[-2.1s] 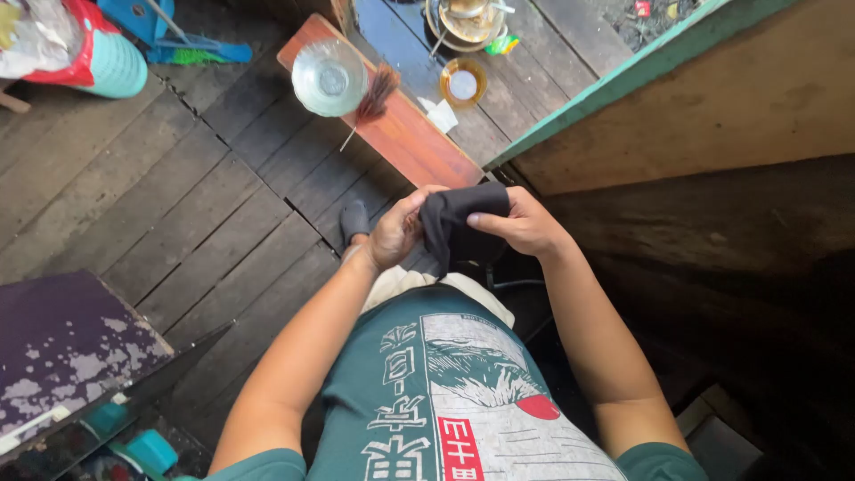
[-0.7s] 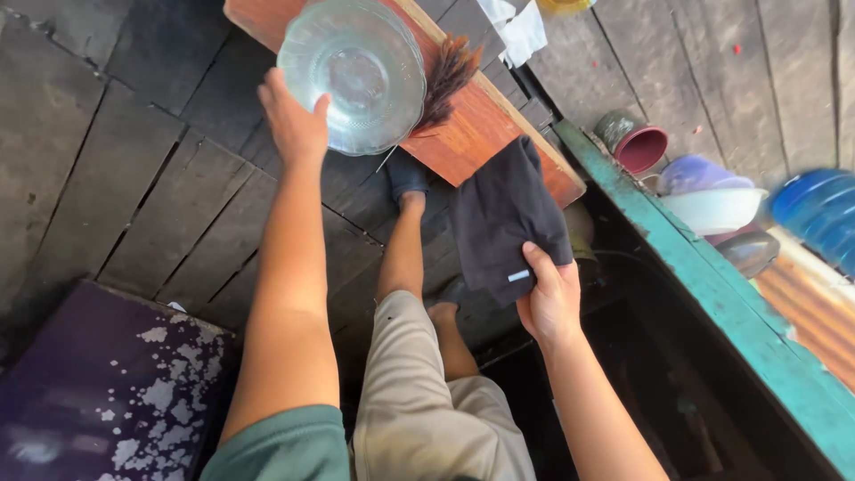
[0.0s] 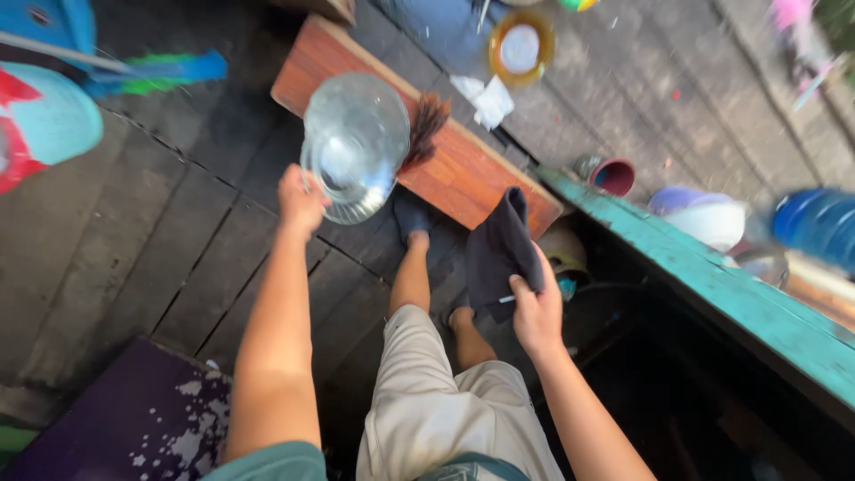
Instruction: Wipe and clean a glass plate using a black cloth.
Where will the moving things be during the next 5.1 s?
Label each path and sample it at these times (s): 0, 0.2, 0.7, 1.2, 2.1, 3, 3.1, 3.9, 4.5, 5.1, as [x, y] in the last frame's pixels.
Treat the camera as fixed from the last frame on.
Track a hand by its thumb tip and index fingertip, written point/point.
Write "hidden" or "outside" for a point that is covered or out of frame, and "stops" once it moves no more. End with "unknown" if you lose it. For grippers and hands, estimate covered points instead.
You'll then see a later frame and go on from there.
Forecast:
clear ribbed glass plate: [347, 163] [382, 209] [440, 393] outside outside outside outside outside outside outside
black cloth: [504, 254] [440, 256] [450, 385] outside outside outside outside outside outside outside
left hand: [318, 183]/[316, 181] [353, 236]/[345, 233] [402, 437]/[414, 402] outside outside outside outside outside outside outside
right hand: [514, 277]/[522, 244] [463, 321]/[460, 272] [522, 371]/[519, 327] outside outside outside outside outside outside outside

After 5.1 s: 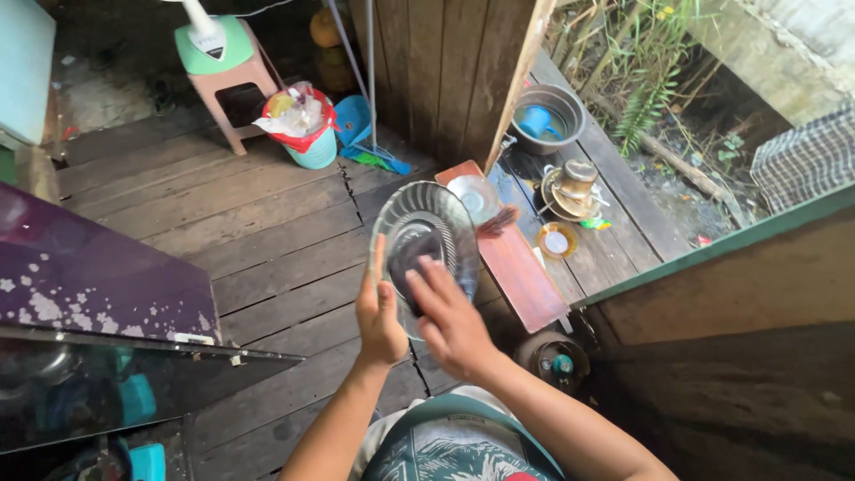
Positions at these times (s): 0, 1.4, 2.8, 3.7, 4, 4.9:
clear ribbed glass plate: [425, 257] [464, 271] [446, 273] [472, 292] [440, 275] [433, 278]
black cloth: [421, 271] [495, 242] [467, 217] [459, 221] [441, 276] [451, 254]
left hand: [381, 285]/[378, 237] [425, 276]/[427, 240] [405, 289]/[404, 244] [428, 290]/[427, 257] [409, 284]/[404, 249] [402, 295]/[397, 259]
right hand: [429, 316]/[420, 267] [481, 282]/[490, 238] [457, 261]/[459, 211] [448, 266]/[454, 219] [446, 311]/[443, 270] [449, 296]/[449, 256]

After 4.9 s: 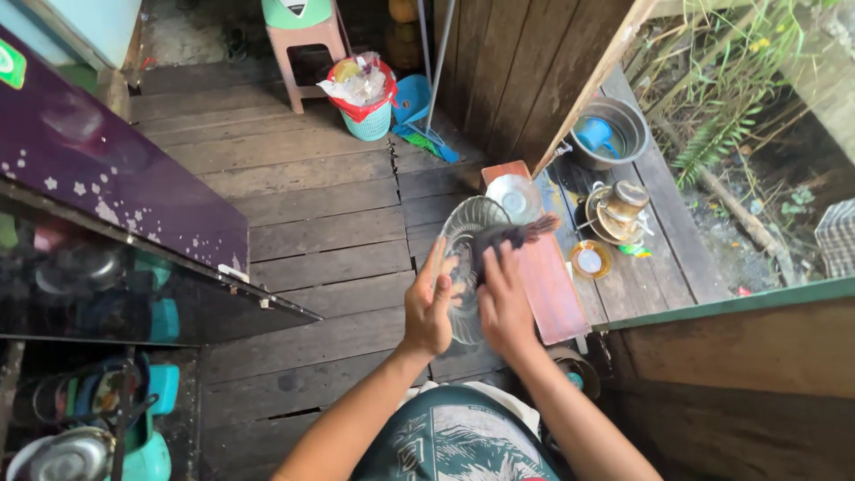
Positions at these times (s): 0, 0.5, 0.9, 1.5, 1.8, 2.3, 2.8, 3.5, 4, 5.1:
clear ribbed glass plate: [474, 269] [468, 275] [498, 298] [476, 297] [522, 350] [528, 269] [550, 283] [535, 275] [502, 277] [491, 283]
black cloth: [494, 250] [489, 251] [512, 242] [493, 316] [590, 294] [548, 258] [583, 247] [573, 249] [525, 243] [515, 249]
left hand: [442, 277]/[441, 242] [438, 282]/[434, 248] [467, 292]/[464, 262] [419, 258]/[421, 255] [459, 360]/[489, 337] [492, 288]/[513, 281] [530, 299]/[545, 296] [513, 279]/[514, 294] [490, 262]/[506, 272] [491, 293]/[484, 294]
right hand: [483, 291]/[492, 251] [480, 290]/[483, 253] [489, 278]/[505, 239] [497, 338]/[496, 316] [582, 357]/[586, 318] [503, 330]/[534, 280] [575, 273]/[586, 222] [544, 291]/[566, 246] [525, 274]/[534, 232] [519, 264]/[524, 225]

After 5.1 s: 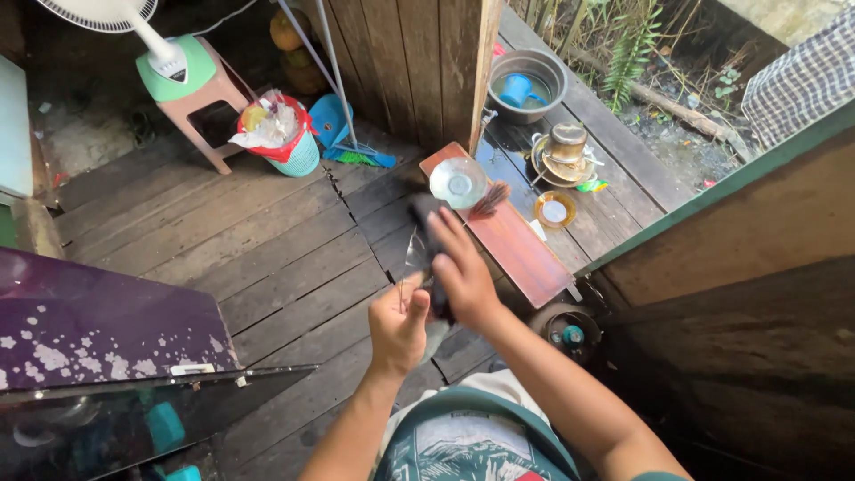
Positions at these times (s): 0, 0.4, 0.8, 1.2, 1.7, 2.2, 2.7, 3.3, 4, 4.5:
clear ribbed glass plate: [423, 287] [434, 282] [413, 272] [461, 277] [421, 308] [343, 375] [322, 413] [260, 479] [312, 396] [392, 347]
black cloth: [432, 247] [458, 249] [455, 280] [478, 259] [468, 292] [382, 353] [360, 387] [352, 338] [336, 403] [377, 351]
left hand: [421, 299]/[425, 298] [416, 284]/[434, 276] [372, 278]/[405, 265] [459, 316]/[456, 313] [454, 466]/[445, 386] outside outside outside/[238, 478] [282, 435]/[284, 385] [349, 369]/[356, 325]
right hand: [440, 261]/[432, 221] [464, 241]/[452, 218] [452, 327]/[450, 280] [486, 293]/[475, 247] [496, 289]/[492, 290] [396, 351]/[370, 319] [361, 383]/[343, 357] [372, 366]/[364, 346] [352, 426]/[328, 383] [397, 385]/[384, 343]

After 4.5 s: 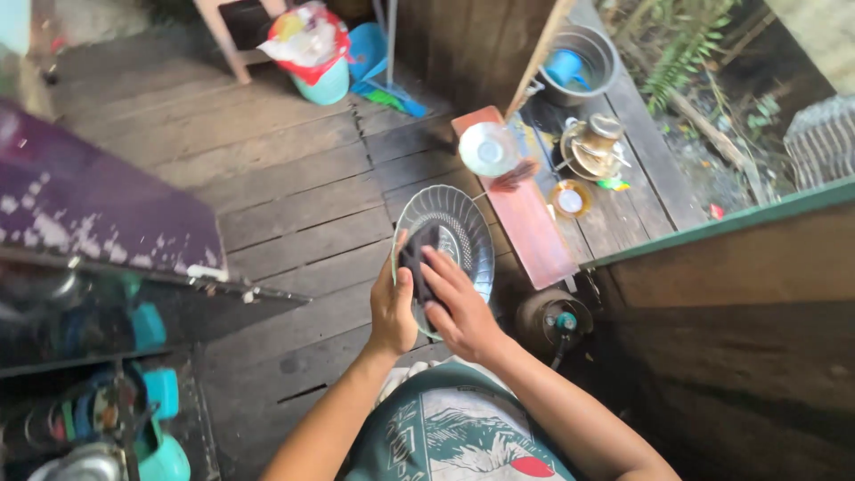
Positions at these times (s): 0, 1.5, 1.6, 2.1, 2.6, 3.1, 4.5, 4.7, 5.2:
clear ribbed glass plate: [444, 259] [515, 264] [517, 269] [518, 254] [513, 227] [529, 246] [521, 263] [543, 268] [528, 252]
black cloth: [419, 265] [487, 238] [516, 220] [521, 195] [478, 222] [493, 233] [515, 249] [508, 246] [503, 231]
left hand: [403, 270]/[407, 233] [474, 260]/[483, 228] [475, 264]/[484, 228] [483, 251]/[488, 215] [471, 238]/[471, 192] [496, 252]/[492, 212] [498, 262]/[489, 226] [515, 270]/[504, 230] [503, 262]/[489, 219]
right hand: [433, 300]/[427, 258] [466, 276]/[484, 223] [491, 250]/[516, 204] [502, 222]/[531, 182] [473, 269]/[478, 225] [488, 281]/[496, 233] [509, 291]/[523, 248] [495, 297]/[504, 246] [492, 285]/[494, 230]

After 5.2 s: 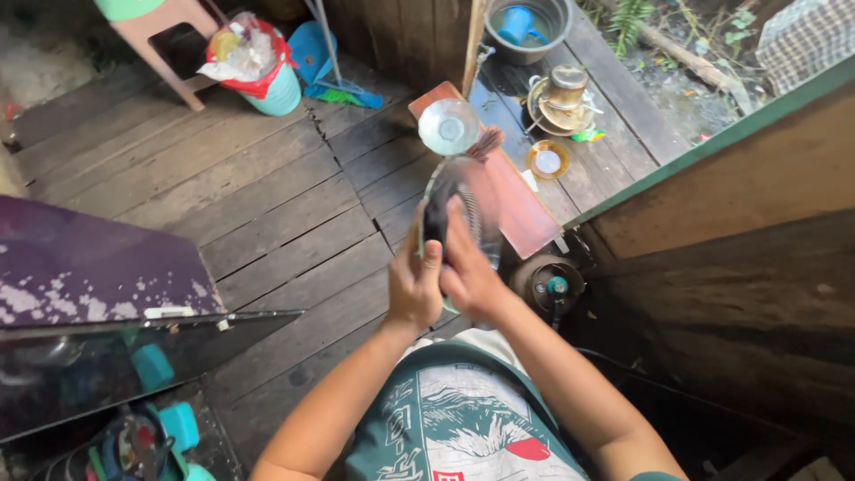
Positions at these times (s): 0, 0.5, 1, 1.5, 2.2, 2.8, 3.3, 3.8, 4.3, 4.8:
clear ribbed glass plate: [458, 230] [407, 228] [337, 255] [400, 289] [385, 212] [407, 169] [458, 179] [444, 185] [451, 168] [439, 223]
black cloth: [440, 214] [389, 218] [361, 278] [390, 227] [405, 181] [431, 198] [475, 149] [420, 185] [458, 177] [451, 186]
left hand: [432, 245]/[417, 205] [379, 250]/[366, 211] [276, 260]/[285, 236] [337, 310]/[365, 277] [348, 228]/[392, 188] [364, 176]/[403, 160] [444, 194]/[465, 172] [422, 188]/[438, 216] [439, 198]/[453, 200] [429, 239]/[443, 222]
right hand: [441, 269]/[430, 215] [407, 260]/[380, 209] [391, 323]/[357, 283] [419, 264]/[405, 238] [401, 213]/[389, 152] [434, 227]/[432, 190] [473, 159]/[463, 108] [447, 212]/[434, 169] [466, 209]/[470, 167] [454, 200]/[440, 156]

